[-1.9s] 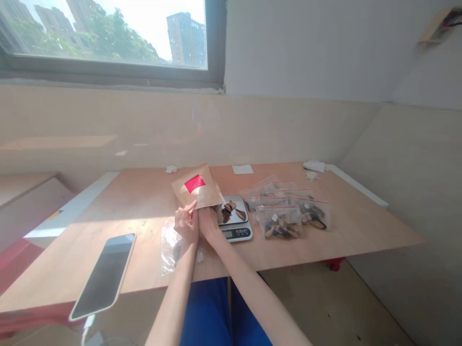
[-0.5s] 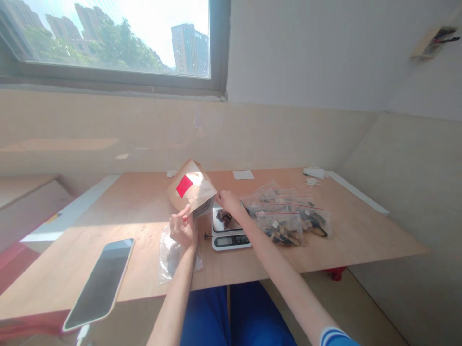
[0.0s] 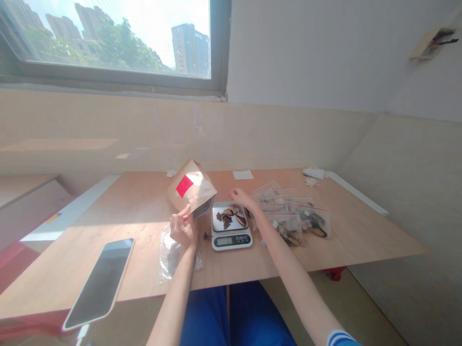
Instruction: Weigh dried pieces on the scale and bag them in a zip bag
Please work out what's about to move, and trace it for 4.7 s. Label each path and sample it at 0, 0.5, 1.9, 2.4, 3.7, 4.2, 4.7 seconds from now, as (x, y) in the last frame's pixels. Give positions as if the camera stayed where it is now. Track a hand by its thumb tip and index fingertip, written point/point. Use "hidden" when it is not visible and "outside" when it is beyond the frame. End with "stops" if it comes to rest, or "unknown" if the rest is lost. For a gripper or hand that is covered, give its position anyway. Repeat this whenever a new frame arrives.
brown paper pouch with red label: (192, 189) (192, 189) (192, 189) (194, 190) (197, 198) (196, 202) (196, 203)
left hand: (189, 211)/(187, 207) (190, 211)/(188, 207) (189, 211)/(188, 207) (189, 206)/(187, 204) (188, 206)/(191, 198) (185, 229)/(189, 214) (184, 226)/(186, 215)
right hand: (230, 193)/(227, 199) (235, 195)/(231, 201) (204, 237)/(203, 239) (207, 242)/(204, 247) (211, 222)/(195, 224) (169, 207)/(169, 202) unknown

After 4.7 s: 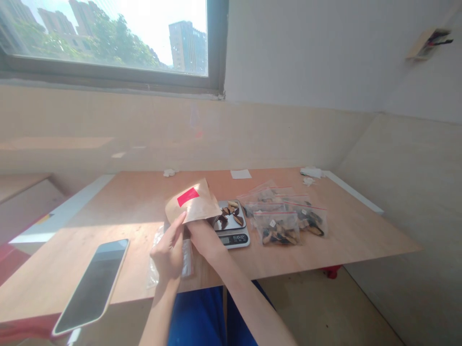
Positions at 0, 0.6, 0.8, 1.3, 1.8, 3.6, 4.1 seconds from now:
left hand: (181, 226)/(183, 215) (174, 219)/(175, 210) (174, 218)/(177, 209) (173, 217)/(175, 209) (170, 211)/(171, 202) (169, 235)/(172, 223) (169, 232)/(172, 219)

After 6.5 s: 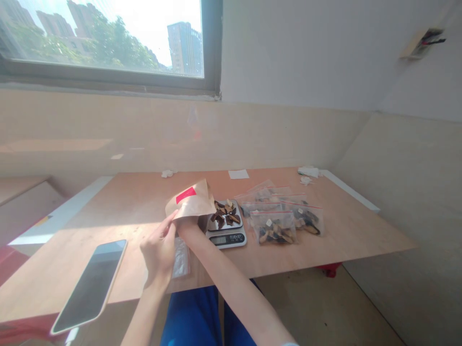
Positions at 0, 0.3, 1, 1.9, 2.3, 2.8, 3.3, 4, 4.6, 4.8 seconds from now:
brown paper pouch with red label: (191, 202) (190, 201) (195, 203) (182, 186) stops
clear zip bag: (179, 258) (179, 258) (179, 258) (179, 258) (179, 258) (179, 258) (179, 243) (213, 229) (201, 223) (200, 226)
left hand: (173, 222)/(176, 213) (172, 220)/(174, 212) (176, 202)/(171, 196) (161, 178)/(144, 169) (180, 218)/(160, 209) (189, 239)/(182, 241) (189, 239)/(188, 244) (185, 234)/(180, 239) (183, 218)/(177, 219) (183, 218)/(179, 219)

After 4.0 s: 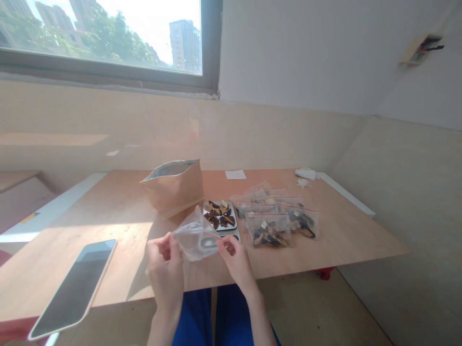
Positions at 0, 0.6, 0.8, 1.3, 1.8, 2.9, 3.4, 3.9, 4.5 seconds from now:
clear zip bag: (196, 235) (184, 226) (184, 230) (184, 234) (184, 234) (175, 242) (175, 245) (171, 245) (169, 246)
bunch of brown dried pieces: (219, 213) (219, 213) (219, 213) (219, 213) (219, 213) (219, 213) (219, 213) (207, 218) (211, 214)
left hand: (175, 236)/(170, 241) (174, 219)/(168, 219) (175, 219)/(170, 219) (179, 221)/(173, 221) (180, 223)/(173, 225) (181, 223)/(172, 226) (181, 223)/(174, 226) (170, 225)/(163, 226) (172, 225)/(166, 227)
right hand: (219, 239)/(218, 245) (226, 230)/(219, 225) (228, 230)/(221, 228) (228, 223)/(224, 225) (208, 209)/(204, 208) (224, 208)/(222, 204) (188, 225)/(183, 216) (201, 226)/(199, 216) (208, 218)/(209, 217)

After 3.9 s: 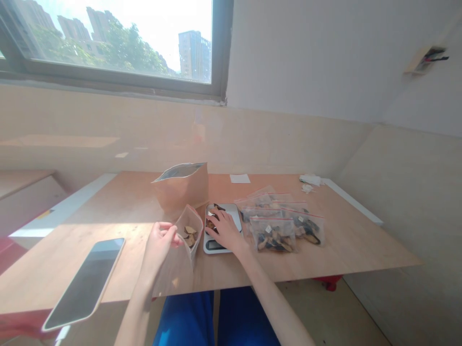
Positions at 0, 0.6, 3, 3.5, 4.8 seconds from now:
bunch of brown dried pieces: (214, 220) (217, 216) (202, 209) (185, 234) (185, 239)
left hand: (178, 225)/(171, 226) (180, 225)/(175, 227) (181, 227)/(174, 230) (165, 236)/(164, 240) (181, 225)/(182, 219)
right hand: (207, 228)/(205, 218) (213, 220)/(214, 220) (202, 210)/(196, 208) (192, 239)/(201, 217) (193, 251)/(198, 233)

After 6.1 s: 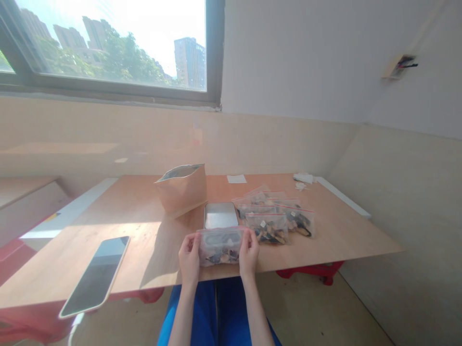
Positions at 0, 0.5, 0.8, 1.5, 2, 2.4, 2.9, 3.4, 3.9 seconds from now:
left hand: (199, 234)/(202, 235) (199, 236)/(202, 234) (197, 237)/(199, 237) (203, 237)/(204, 237) (199, 237)/(199, 239) (204, 239)/(204, 237) (203, 241)/(203, 239) (207, 243)/(207, 241) (214, 247)/(214, 245)
right hand: (247, 230)/(240, 231) (247, 231)/(242, 232) (248, 231)/(242, 232) (242, 230)/(238, 231) (239, 232)/(235, 232) (233, 234)/(230, 234) (233, 235)/(230, 236) (229, 238)/(227, 239) (228, 243)/(226, 245)

